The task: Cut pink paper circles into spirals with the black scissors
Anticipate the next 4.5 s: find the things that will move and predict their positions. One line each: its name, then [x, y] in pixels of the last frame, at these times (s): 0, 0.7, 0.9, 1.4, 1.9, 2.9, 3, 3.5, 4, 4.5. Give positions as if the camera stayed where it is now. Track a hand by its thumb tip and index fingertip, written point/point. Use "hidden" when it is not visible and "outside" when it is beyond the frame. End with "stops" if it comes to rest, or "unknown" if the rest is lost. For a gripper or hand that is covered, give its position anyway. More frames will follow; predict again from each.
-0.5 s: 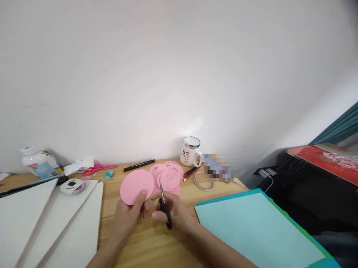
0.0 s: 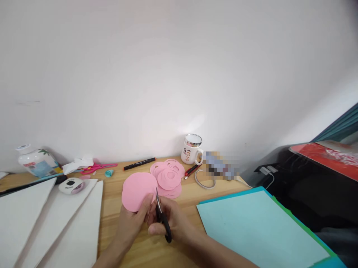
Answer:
left hand: [151, 195]/[148, 203] [154, 197]/[153, 197] [154, 197]/[154, 196] [155, 197]/[150, 210] [154, 198]/[151, 207] [153, 198]/[142, 220] [152, 197]/[143, 220] [155, 201]/[151, 211] [155, 201]/[146, 215] [153, 196]/[145, 221]
right hand: [152, 244]/[157, 219] [148, 239]/[154, 208] [150, 232]/[154, 209] [147, 228]/[156, 213] [150, 224]/[157, 211] [150, 222]/[160, 211] [150, 222]/[160, 211] [149, 227]/[157, 210] [150, 226]/[159, 211] [148, 227]/[157, 215]

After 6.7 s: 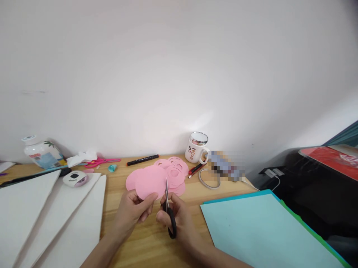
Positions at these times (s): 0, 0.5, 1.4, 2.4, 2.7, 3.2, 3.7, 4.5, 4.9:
left hand: [158, 194]/[148, 212] [158, 194]/[151, 214] [158, 196]/[149, 210] [159, 196]/[148, 212] [158, 195]/[148, 210] [156, 195]/[147, 208] [157, 193]/[150, 207] [156, 195]/[147, 208] [155, 193]/[144, 206]

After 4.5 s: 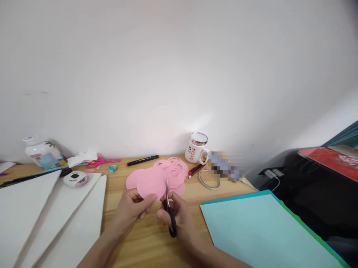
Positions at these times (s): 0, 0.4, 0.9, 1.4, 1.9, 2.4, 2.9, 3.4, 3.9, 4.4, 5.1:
right hand: [156, 215]/[164, 206] [157, 212]/[163, 206] [155, 215]/[163, 206] [156, 215]/[163, 204] [157, 212]/[164, 206] [154, 218]/[163, 202] [155, 215]/[165, 198] stops

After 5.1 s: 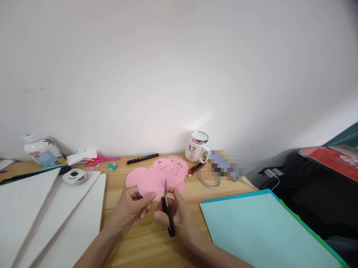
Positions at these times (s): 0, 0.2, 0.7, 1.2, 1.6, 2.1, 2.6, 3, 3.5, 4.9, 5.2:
right hand: [153, 218]/[162, 196] [152, 217]/[163, 196] [155, 213]/[163, 198] [154, 215]/[161, 200] [154, 216]/[164, 198] [155, 214]/[164, 197] stops

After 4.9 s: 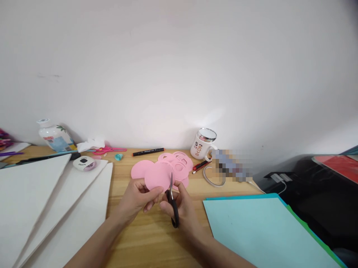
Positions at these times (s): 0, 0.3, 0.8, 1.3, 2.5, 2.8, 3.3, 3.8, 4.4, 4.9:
left hand: [164, 188]/[155, 198] [163, 187]/[154, 197] [160, 185]/[153, 194] [161, 184]/[153, 195] [159, 182]/[152, 193] [161, 186]/[152, 196] [160, 186]/[152, 196] [162, 184]/[153, 195] [160, 185]/[151, 195] [159, 181]/[150, 193]

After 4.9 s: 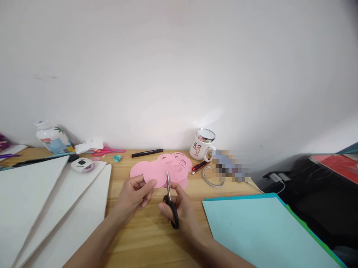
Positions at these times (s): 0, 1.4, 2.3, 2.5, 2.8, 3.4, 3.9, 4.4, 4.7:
left hand: [158, 182]/[149, 195] [158, 184]/[151, 194] [159, 187]/[150, 196] [158, 186]/[150, 194] [158, 183]/[151, 195] [161, 187]/[152, 198] [159, 186]/[149, 196] [160, 185]/[153, 196] [161, 188]/[154, 198]

